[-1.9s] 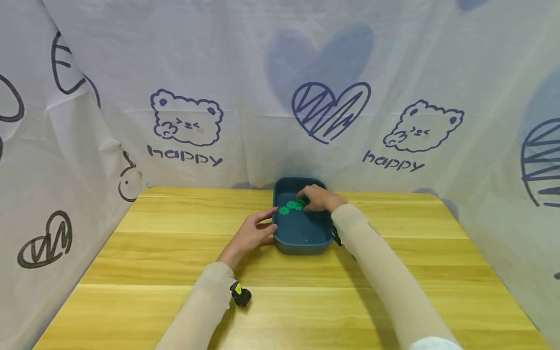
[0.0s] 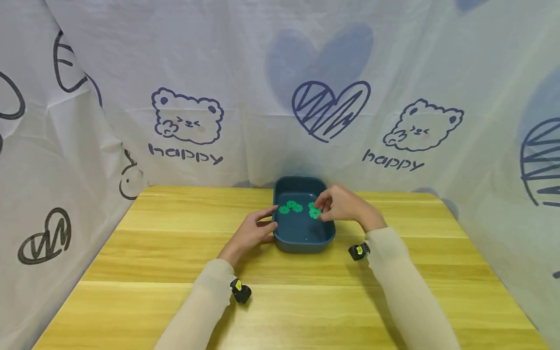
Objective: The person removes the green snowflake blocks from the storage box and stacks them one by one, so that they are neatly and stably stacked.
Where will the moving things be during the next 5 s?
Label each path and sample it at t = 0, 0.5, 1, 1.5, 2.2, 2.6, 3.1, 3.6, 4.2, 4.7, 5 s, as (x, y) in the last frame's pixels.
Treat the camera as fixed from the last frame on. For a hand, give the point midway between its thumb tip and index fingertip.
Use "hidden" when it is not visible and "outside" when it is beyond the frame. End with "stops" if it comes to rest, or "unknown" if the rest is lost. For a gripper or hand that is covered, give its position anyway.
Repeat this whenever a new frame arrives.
green snowflake block: (315, 213) (334, 225) (347, 235) (353, 242) (358, 248) stops
right hand: (313, 212) (332, 225) (344, 234) (350, 241) (354, 246) stops

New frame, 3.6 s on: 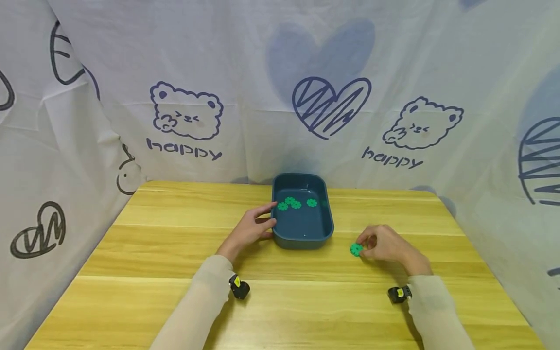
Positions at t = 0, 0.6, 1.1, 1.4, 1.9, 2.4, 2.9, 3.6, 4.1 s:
right hand: (352, 246) (351, 246) (351, 246) (351, 246) (351, 247) (352, 243) (333, 215) (310, 199) (306, 202)

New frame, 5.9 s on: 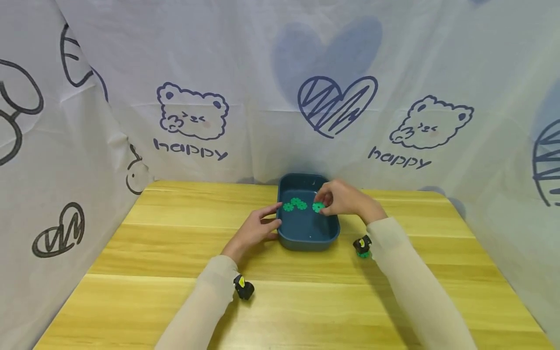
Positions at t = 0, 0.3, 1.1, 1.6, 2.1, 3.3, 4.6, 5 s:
green snowflake block: (318, 207) (325, 211) (354, 234) (359, 238) (361, 244) (363, 249) stops
right hand: (314, 207) (320, 213) (347, 233) (352, 238) (354, 243) (357, 246) stops

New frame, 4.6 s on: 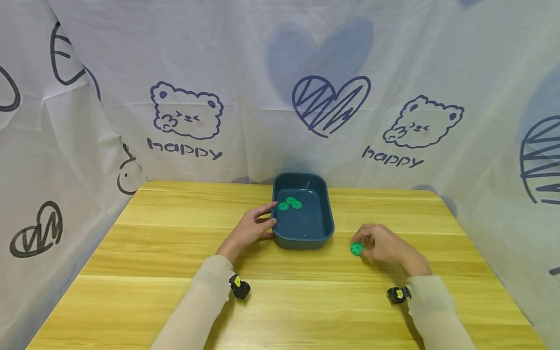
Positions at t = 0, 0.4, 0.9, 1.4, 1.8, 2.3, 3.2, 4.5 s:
right hand: (350, 245) (352, 244) (353, 244) (354, 244) (354, 243) (354, 244) (329, 216) (285, 193)

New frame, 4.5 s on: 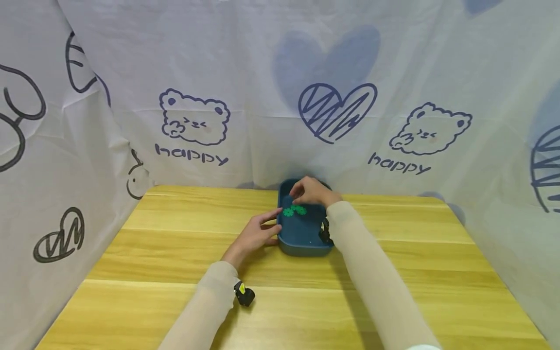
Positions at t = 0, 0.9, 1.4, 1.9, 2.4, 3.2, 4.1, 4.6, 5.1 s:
green snowflake block: (296, 207) (296, 207) (295, 208) (294, 211) (294, 206) (311, 202) (349, 229) (362, 242) (365, 251)
right hand: (290, 199) (292, 204) (292, 206) (292, 210) (291, 204) (307, 203) (344, 229) (355, 241) (359, 247)

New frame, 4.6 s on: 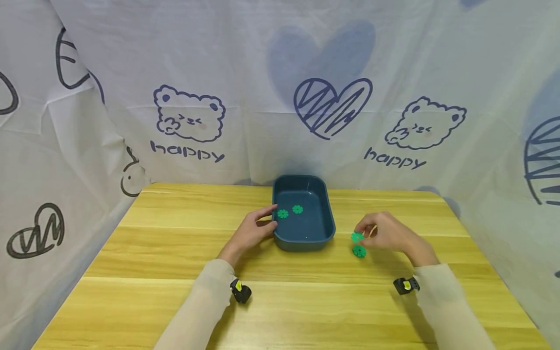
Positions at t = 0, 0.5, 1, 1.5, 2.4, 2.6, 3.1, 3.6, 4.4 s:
green snowflake block: (358, 237) (361, 246) (360, 248) stops
right hand: (352, 236) (356, 243) (355, 245) (354, 246) (353, 245) (353, 246) (352, 247) (353, 246) (349, 247)

